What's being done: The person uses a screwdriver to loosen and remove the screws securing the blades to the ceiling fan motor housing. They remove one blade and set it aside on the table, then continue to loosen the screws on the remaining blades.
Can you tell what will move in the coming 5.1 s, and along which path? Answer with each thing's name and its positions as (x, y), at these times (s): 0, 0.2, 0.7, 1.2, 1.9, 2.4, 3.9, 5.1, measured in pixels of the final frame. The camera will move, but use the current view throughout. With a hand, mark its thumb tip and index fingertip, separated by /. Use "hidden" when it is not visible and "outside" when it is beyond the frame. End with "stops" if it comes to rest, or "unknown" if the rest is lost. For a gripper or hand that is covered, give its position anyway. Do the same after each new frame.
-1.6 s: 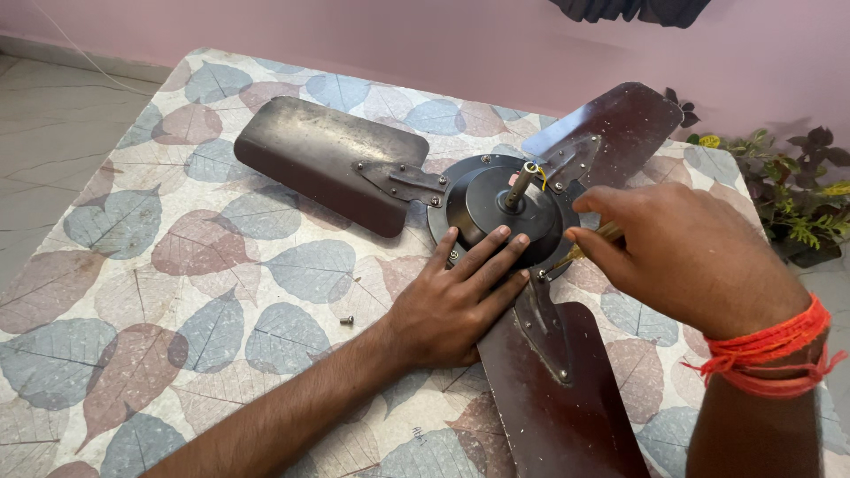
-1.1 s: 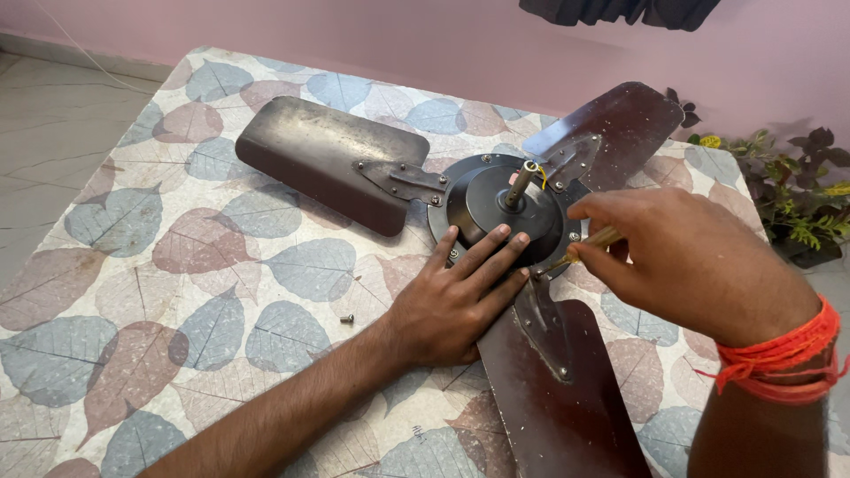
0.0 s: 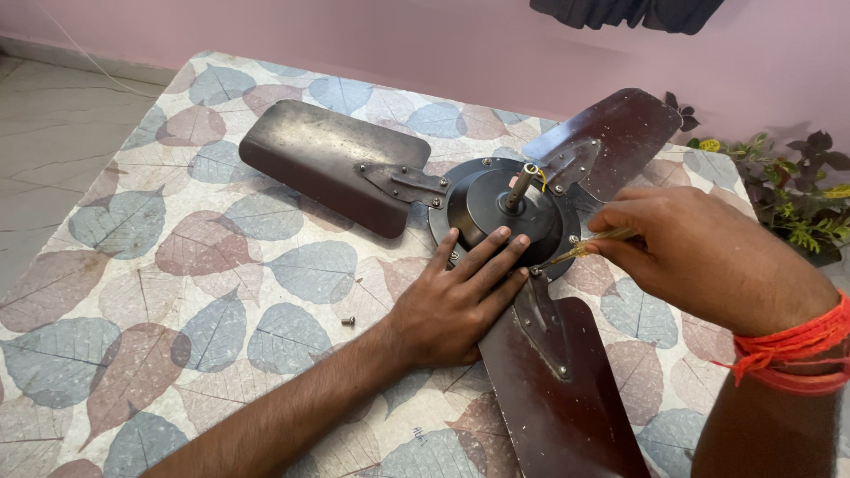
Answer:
yellow-handled screwdriver: (587, 247) (587, 247) (588, 248) (588, 248) (588, 248) (587, 246) (630, 198) (635, 331)
dark brown fan blade: (559, 388) (559, 388) (559, 388) (559, 388) (559, 388) (559, 388) (559, 388) (534, 408)
left hand: (506, 325)/(521, 272) (507, 327)/(521, 273) (505, 322)/(520, 272) (512, 324)/(540, 287) (514, 331)/(550, 301) (513, 330)/(549, 300) (523, 329)/(559, 319) (453, 270)/(479, 240)
right hand: (585, 253)/(595, 235) (589, 256)/(603, 240) (590, 257)/(607, 242) (591, 257)/(598, 241) (585, 258)/(597, 240) (588, 251)/(599, 237) (658, 224)/(637, 192) (617, 342)/(584, 346)

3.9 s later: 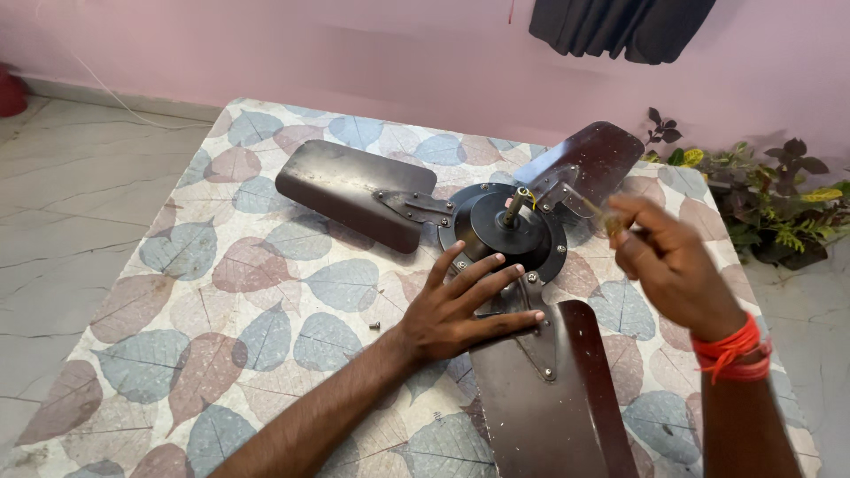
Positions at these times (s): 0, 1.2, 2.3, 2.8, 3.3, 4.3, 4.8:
yellow-handled screwdriver: (600, 215) (612, 329) (488, 418) (448, 437) (447, 447) (440, 456) (440, 455)
dark brown fan blade: (549, 388) (526, 394) (347, 428) (311, 412) (297, 403) (303, 388) (303, 386)
left hand: (513, 328)/(543, 319) (452, 279)/(472, 254) (300, 400)/(327, 359) (290, 370)/(300, 345) (276, 363)/(285, 337) (287, 356)/(289, 334) (285, 354)/(288, 335)
right hand: (623, 237)/(607, 210) (597, 339)/(569, 343) (473, 432)/(461, 414) (432, 447)/(420, 424) (430, 460)/(411, 440) (424, 468)/(403, 444) (426, 466)/(405, 436)

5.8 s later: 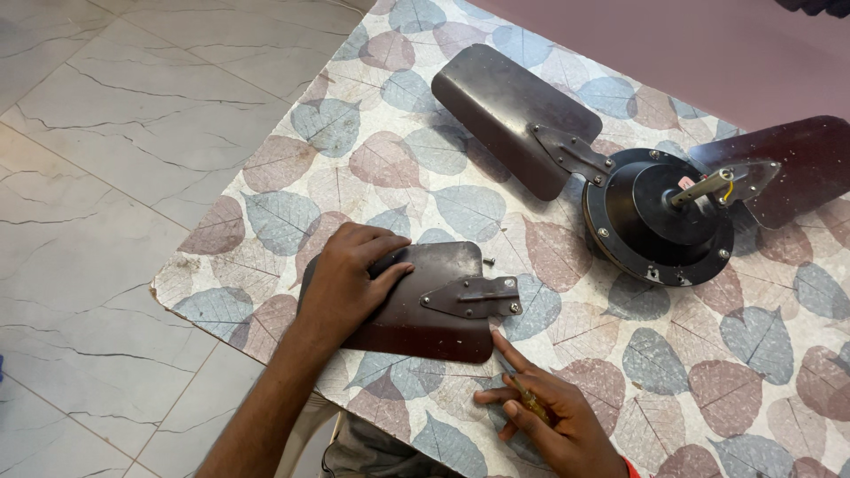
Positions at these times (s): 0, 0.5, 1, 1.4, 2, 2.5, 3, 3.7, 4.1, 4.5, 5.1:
yellow-handled screwdriver: (527, 398) (550, 391) (552, 391) (567, 384) (566, 383) (566, 382) (571, 383) (742, 331) (737, 288) (725, 284) (736, 285)
small metal screw: (489, 262) (489, 262) (496, 270) (502, 277) (510, 288) (510, 288) (512, 283) hidden hidden hidden hidden
left hand: (409, 268)/(406, 241) (438, 269)/(443, 249) (478, 272)/(487, 270) (494, 273)/(509, 268) (509, 291)/(510, 280) (507, 288)/(511, 282) (508, 283)/(513, 275) (539, 281)/(548, 258) (620, 259)/(647, 200) (688, 225)/(665, 144) (690, 208)/(658, 163)
right hand: (511, 402)/(491, 372) (531, 384)/(512, 372) (529, 390)/(514, 390) (542, 381)/(524, 386) (542, 382)/(524, 386) (542, 380)/(526, 385) (547, 380)/(529, 383) (714, 315)/(717, 298) (720, 276)/(739, 245) (704, 275)/(731, 242) (719, 274)/(726, 243)

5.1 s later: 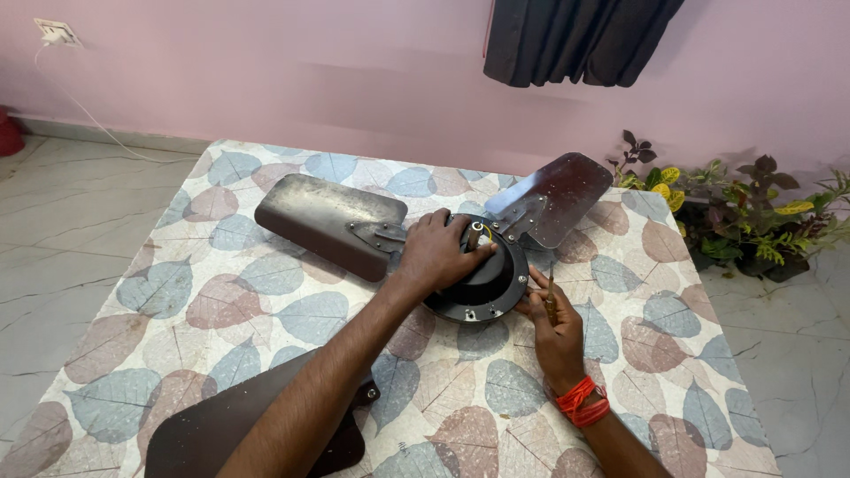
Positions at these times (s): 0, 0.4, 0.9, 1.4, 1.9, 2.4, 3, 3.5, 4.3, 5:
yellow-handled screwdriver: (550, 300) (560, 301) (556, 306) (563, 282) (569, 264) (539, 281) (531, 287) (528, 297) (522, 302) (523, 303)
black ceiling fan motor with blades: (473, 266) (471, 269) (466, 279) (460, 278) stops
left hand: (495, 250)/(465, 219) (493, 256)/(475, 221) (491, 269)/(481, 235) (475, 254)/(470, 231) (483, 254)/(476, 234) (486, 247)/(481, 227) stops
right hand: (534, 296)/(532, 268) (542, 295)/(529, 283) (538, 300)/(530, 298) (576, 288)/(557, 291) (579, 271)/(577, 252) (524, 293)/(527, 278) (520, 292)/(525, 284) (505, 302)/(523, 297) (516, 309)/(515, 300) (505, 314)/(512, 297)

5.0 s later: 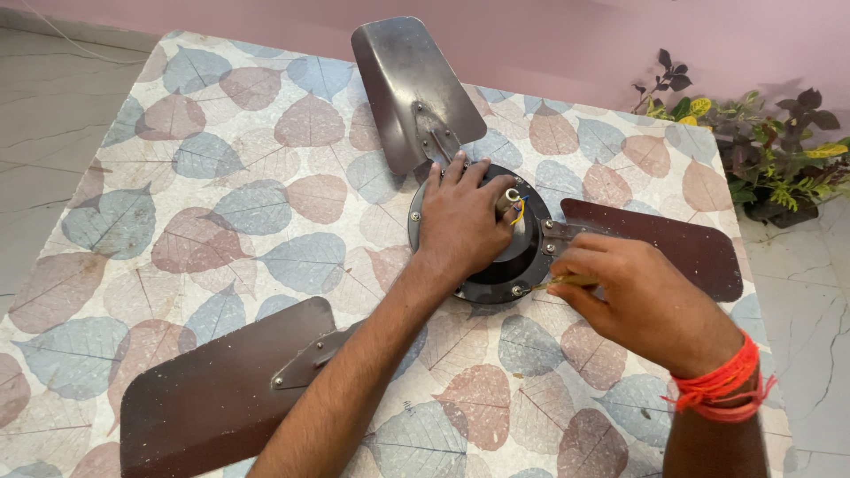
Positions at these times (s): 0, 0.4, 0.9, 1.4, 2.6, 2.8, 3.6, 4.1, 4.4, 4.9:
yellow-handled screwdriver: (567, 281) (543, 292) (558, 285) (544, 292) (549, 282) (552, 280) (550, 278) (548, 287) (550, 282) (556, 283)
right hand: (544, 293)/(553, 273) (537, 299)/(545, 281) (536, 289)/(558, 274) (534, 304)/(542, 283) (535, 285)/(553, 275) (542, 279)/(560, 276) (537, 280)/(559, 276) (535, 303)/(532, 273) (532, 286)/(547, 269) (535, 289)/(555, 273)

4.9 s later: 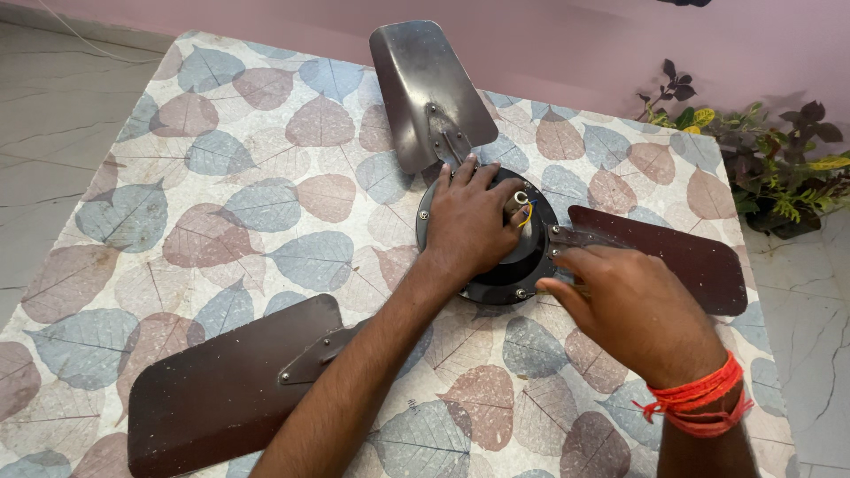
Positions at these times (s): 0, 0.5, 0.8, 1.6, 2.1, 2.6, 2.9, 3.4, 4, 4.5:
right hand: (544, 291)/(564, 276) (534, 302)/(550, 264) (538, 297)/(552, 264) (544, 300)/(549, 242) (548, 263)/(561, 239) (550, 282)/(574, 265) (558, 294)/(563, 265) (550, 306)/(544, 269) (549, 290)/(559, 253) (549, 281)/(565, 240)

